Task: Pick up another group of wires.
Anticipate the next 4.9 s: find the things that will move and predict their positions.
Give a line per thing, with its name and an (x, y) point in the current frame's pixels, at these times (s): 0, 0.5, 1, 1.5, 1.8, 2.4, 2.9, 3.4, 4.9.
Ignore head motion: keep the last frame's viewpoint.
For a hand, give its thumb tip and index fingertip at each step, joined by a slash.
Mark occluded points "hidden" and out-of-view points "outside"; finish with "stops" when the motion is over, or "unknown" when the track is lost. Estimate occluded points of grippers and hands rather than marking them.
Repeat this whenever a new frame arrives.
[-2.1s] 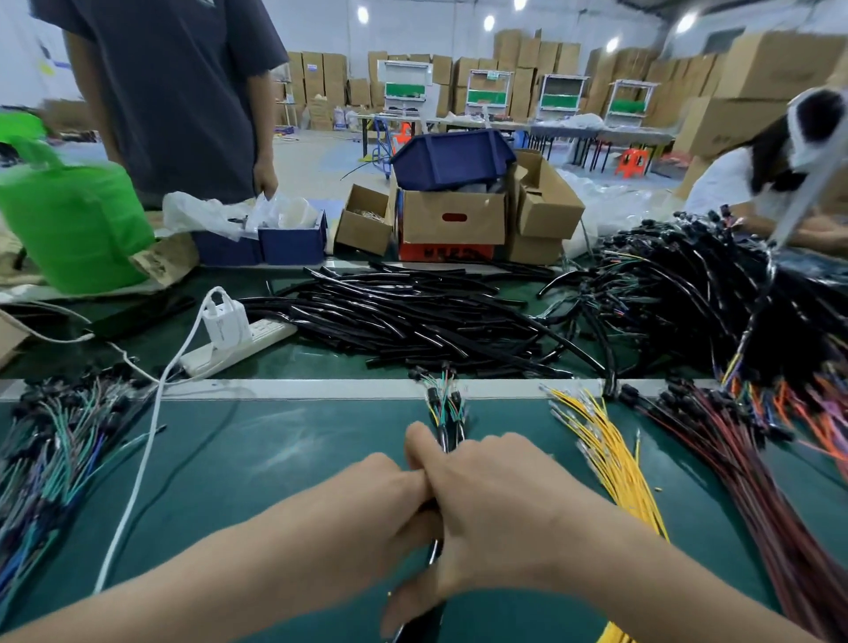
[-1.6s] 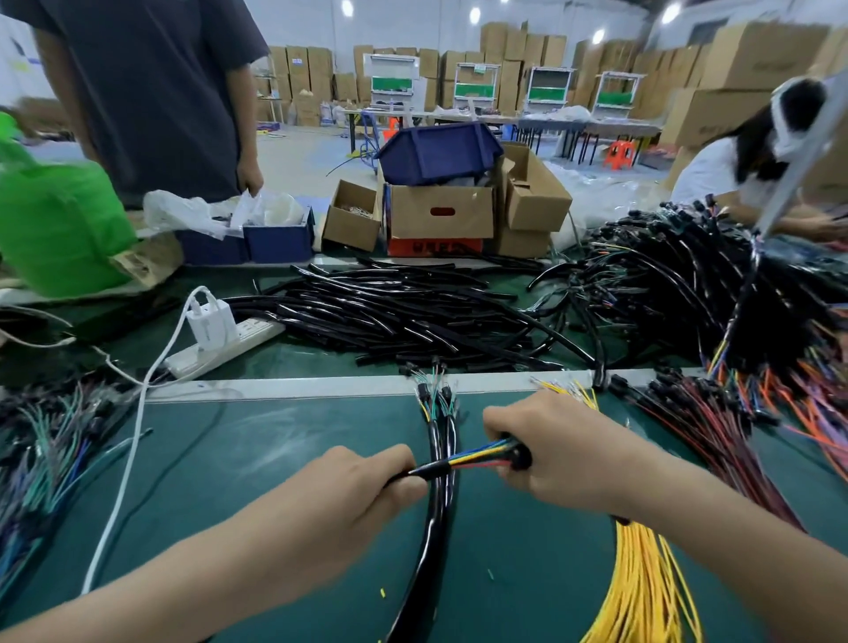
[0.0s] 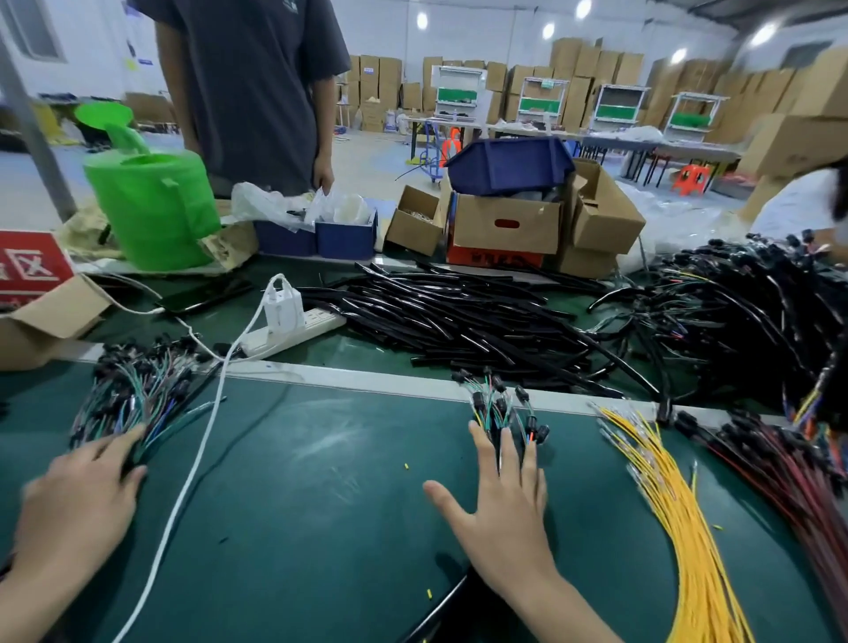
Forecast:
multicolored wire bundle: hidden hidden (58, 318) (428, 528) (456, 429) (504, 446) (502, 447) (493, 447) (486, 438)
left hand: (128, 492)/(128, 441) (118, 443)/(107, 441) outside/(11, 312) (325, 571)/(326, 579) (390, 554)/(401, 564) (480, 513)/(495, 533) (484, 511)/(500, 532) (478, 499)/(497, 522) (467, 498)/(487, 519)
right hand: (429, 477)/(474, 415) (351, 493)/(372, 438) (342, 490)/(373, 431) (509, 430)/(507, 450) (557, 271)/(547, 281) (656, 502)/(668, 514) (660, 498)/(672, 500) (672, 312)/(662, 311) (732, 454)/(728, 456)

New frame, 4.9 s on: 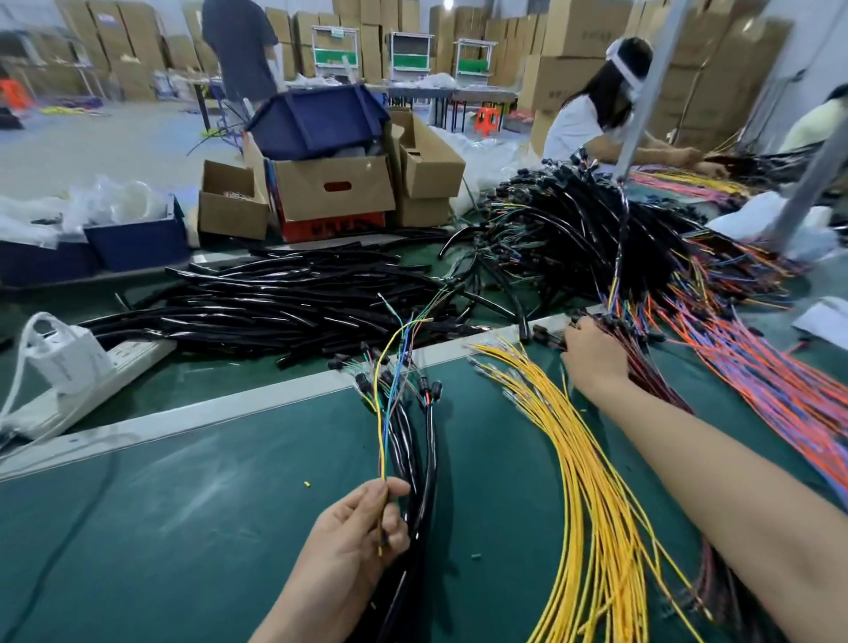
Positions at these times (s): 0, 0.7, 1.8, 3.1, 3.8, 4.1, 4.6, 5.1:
multicolored wire bundle: (386, 418) (384, 422) (404, 409) (396, 410) (399, 411) (415, 422) (399, 429) (390, 412)
left hand: (384, 486)/(410, 497) (388, 487)/(412, 498) (394, 496)/(427, 489) (383, 493)/(405, 508) (385, 496)/(408, 509) (387, 490)/(405, 505) (397, 499)/(421, 486) (378, 488)/(401, 495)
right hand: (580, 346)/(578, 349) (560, 197)/(557, 182) (457, 298)/(446, 304) (702, 364)/(703, 359) outside/(816, 68) (464, 247)/(474, 251) (429, 331)/(421, 327) (370, 441)/(386, 472)

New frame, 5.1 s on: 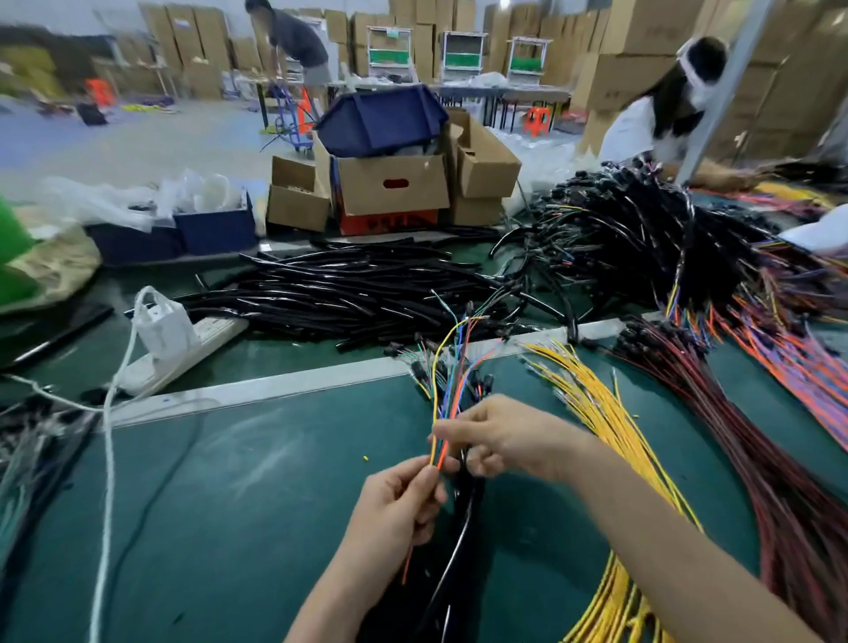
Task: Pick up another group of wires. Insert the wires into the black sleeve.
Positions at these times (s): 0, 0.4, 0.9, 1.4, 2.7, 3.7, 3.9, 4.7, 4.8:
multicolored wire bundle: (448, 398) (461, 387) (505, 394) (501, 399) (502, 402) (514, 387) (513, 384) (511, 399) (518, 400)
black sleeve: hidden hidden hidden hidden hidden hidden (348, 323) (272, 542) (285, 552)
left hand: (434, 468)/(456, 476) (417, 463)/(437, 486) (388, 452)/(410, 449) (406, 444)/(416, 437) (414, 462)/(427, 445) (354, 339)/(347, 326) (360, 325)/(355, 323) (426, 440)/(421, 380) (435, 462)/(428, 412)
right hand: (429, 423)/(441, 454) (426, 436)/(425, 437) (474, 403)/(470, 404) (476, 406)/(471, 407) (460, 418)/(457, 421) (449, 436)/(450, 437) (447, 433)/(448, 433) (467, 419)/(464, 413) (474, 419)/(469, 412)

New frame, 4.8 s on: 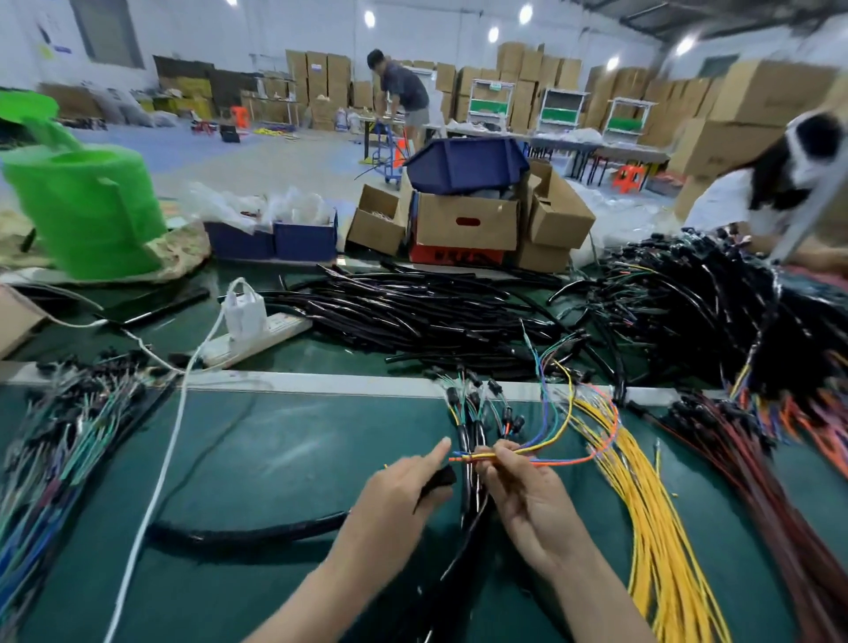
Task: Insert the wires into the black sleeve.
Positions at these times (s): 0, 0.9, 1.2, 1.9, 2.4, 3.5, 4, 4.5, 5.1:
multicolored wire bundle: (543, 444) (530, 442) (533, 439) (527, 440) (534, 437) (526, 440) (524, 453) (524, 459) (500, 454)
black sleeve: (298, 530) (288, 539) (289, 539) (291, 541) (297, 537) (296, 546) (297, 536) (293, 533) (233, 594)
left hand: (450, 486)/(452, 435) (429, 479)/(449, 453) (435, 487)/(451, 457) (447, 499)/(458, 471) (446, 492)/(462, 465) (453, 503)/(454, 487) (453, 517)/(464, 504) (459, 494)/(450, 520) (458, 479)/(446, 508)
right hand: (496, 452)/(492, 445) (485, 453)/(490, 454) (480, 454)/(486, 457) (473, 460)/(479, 458) (475, 456)/(482, 455) (463, 473)/(471, 472) (464, 498)/(478, 492) (506, 426)/(472, 481) (542, 385)/(555, 412)

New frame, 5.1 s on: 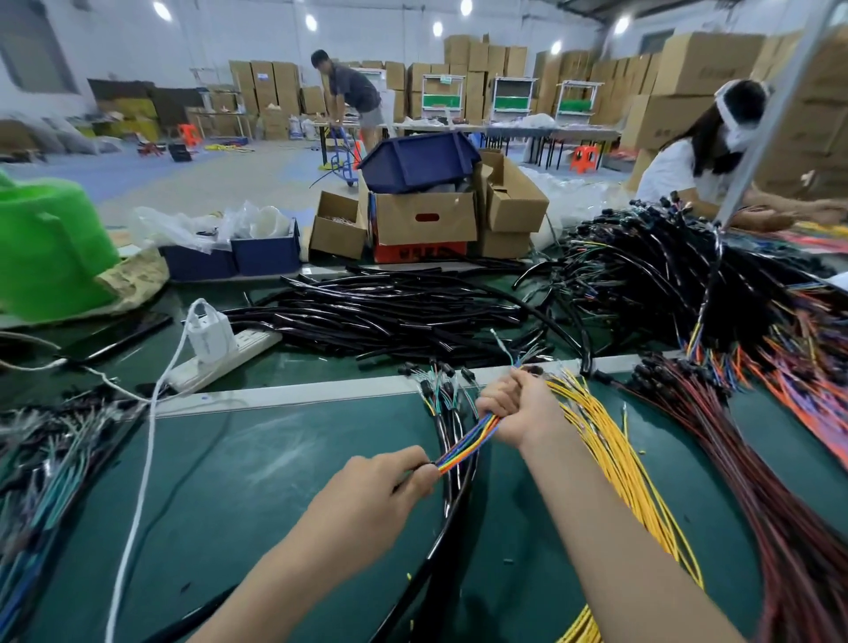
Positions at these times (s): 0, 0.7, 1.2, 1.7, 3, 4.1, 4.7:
multicolored wire bundle: (474, 437) (472, 434) (470, 451) (526, 410) (528, 404) (555, 399) (561, 382)
black sleeve: (219, 607) (425, 485) (427, 504) (447, 460) (320, 573) (487, 456) (480, 462)
left hand: (431, 465)/(423, 495) (438, 488)/(410, 523) (443, 506)/(418, 546) (470, 468)/(440, 499) (492, 488)/(485, 492) (492, 471)/(503, 509) (493, 484)/(482, 507)
right hand: (507, 366)/(520, 390) (487, 371)/(460, 407) (477, 361)/(490, 412) (536, 326)/(531, 361) (533, 340)/(529, 408) (564, 331)/(548, 402) (516, 356)/(464, 409)

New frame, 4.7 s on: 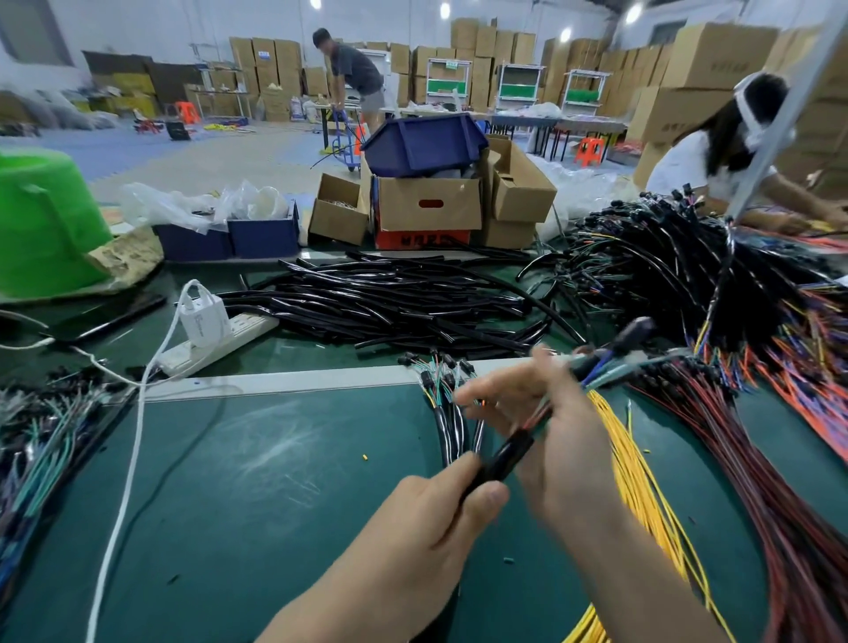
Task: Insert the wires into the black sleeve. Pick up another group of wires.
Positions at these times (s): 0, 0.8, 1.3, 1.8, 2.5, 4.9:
multicolored wire bundle: (583, 378) (497, 402) (628, 332) (493, 376) stops
black sleeve: (501, 464) (461, 482) (462, 505) (456, 488) stops
left hand: (508, 485)/(493, 508) (464, 509)/(471, 507) unknown
right hand: (533, 349)/(476, 404) (429, 404)/(370, 417) (574, 323)/(555, 368) (446, 416)/(481, 398) (344, 440)/(349, 415) (527, 324)/(532, 340)

